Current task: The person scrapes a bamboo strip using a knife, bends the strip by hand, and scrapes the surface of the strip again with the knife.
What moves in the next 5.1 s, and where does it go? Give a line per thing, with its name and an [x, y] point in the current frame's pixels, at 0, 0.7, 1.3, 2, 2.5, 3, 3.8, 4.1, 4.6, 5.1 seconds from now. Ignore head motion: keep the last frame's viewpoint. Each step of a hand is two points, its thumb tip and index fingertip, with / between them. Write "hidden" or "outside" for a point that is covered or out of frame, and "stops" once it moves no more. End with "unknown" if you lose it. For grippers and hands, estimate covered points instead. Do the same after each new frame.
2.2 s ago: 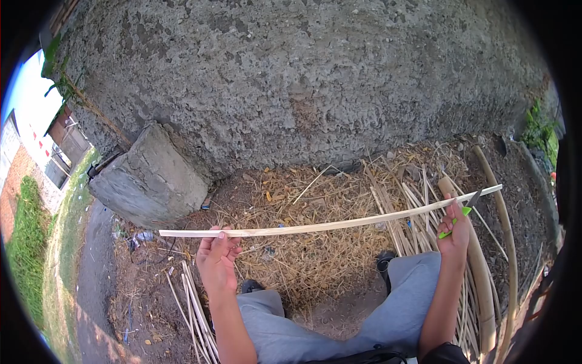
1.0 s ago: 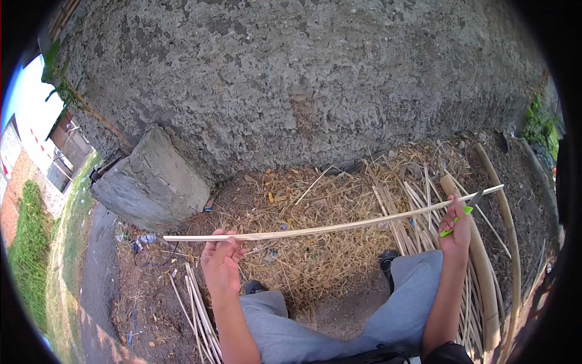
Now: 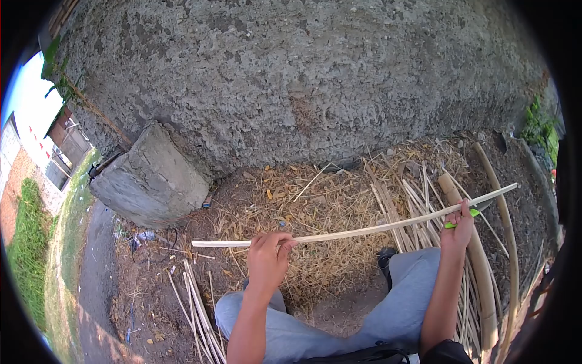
long pale bamboo strip: [364, 231] [364, 239] [367, 239] [393, 221] [392, 230] [380, 234] [331, 182] [339, 187] [335, 194] [324, 223]
knife with green handle: [471, 214] [472, 214] [472, 213] [477, 216] [480, 220] [481, 220] [320, 297] [330, 286] [311, 305] [340, 258]
left hand: [290, 241]/[287, 236] [286, 252]/[292, 246] [291, 252]/[295, 249] [234, 229]/[232, 230] [246, 247]/[233, 224] [279, 254]/[280, 243] [287, 316]/[292, 312] [292, 321]/[293, 318] [292, 327]/[291, 324] [283, 347]/[284, 343]
right hand: [466, 200]/[463, 200] [469, 200]/[466, 198] [470, 199]/[466, 199] [477, 199]/[471, 202] [479, 203]/[474, 205] [479, 201]/[473, 202] [323, 303]/[329, 292] [329, 295]/[337, 286] [313, 312]/[321, 300] [342, 262]/[349, 256]

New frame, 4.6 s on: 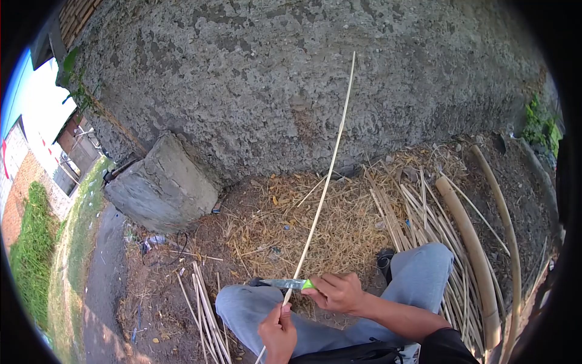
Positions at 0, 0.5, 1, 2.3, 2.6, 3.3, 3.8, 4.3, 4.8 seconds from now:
long pale bamboo strip: [325, 190] [317, 216] [336, 242] [323, 195] [322, 191] [319, 193] [335, 220] [323, 213] [325, 211]
knife with green handle: [305, 285] [330, 244] [372, 202] [301, 297] [302, 299] [301, 290] [346, 229] [336, 246] [319, 271]
left hand: [288, 306]/[288, 304] [280, 326]/[282, 324] [258, 360]/[262, 360] [291, 317]/[295, 314] [290, 317]/[293, 312] [290, 313]/[291, 313] [274, 339]/[271, 334] [269, 344]/[265, 337] [269, 342]/[266, 335]
right hand: [306, 291]/[313, 280] [331, 247]/[338, 243] [372, 207]/[376, 210] [303, 304]/[311, 294] [303, 306]/[311, 296] [303, 294]/[313, 286] [345, 234]/[352, 235] [338, 251]/[344, 250] [318, 277]/[329, 270]

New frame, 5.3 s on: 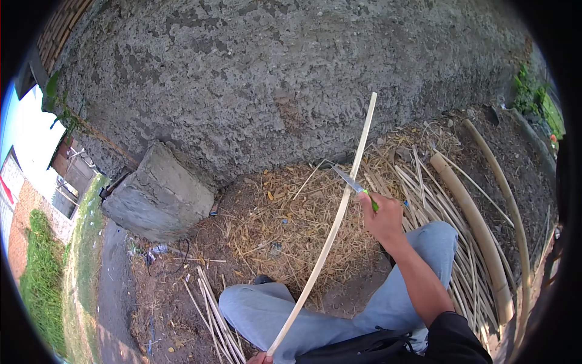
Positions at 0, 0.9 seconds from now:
long pale bamboo strip: [335, 227] [321, 225]
knife with green handle: [362, 191] [325, 241]
right hand: [359, 199]/[366, 205] [325, 247]/[334, 243]

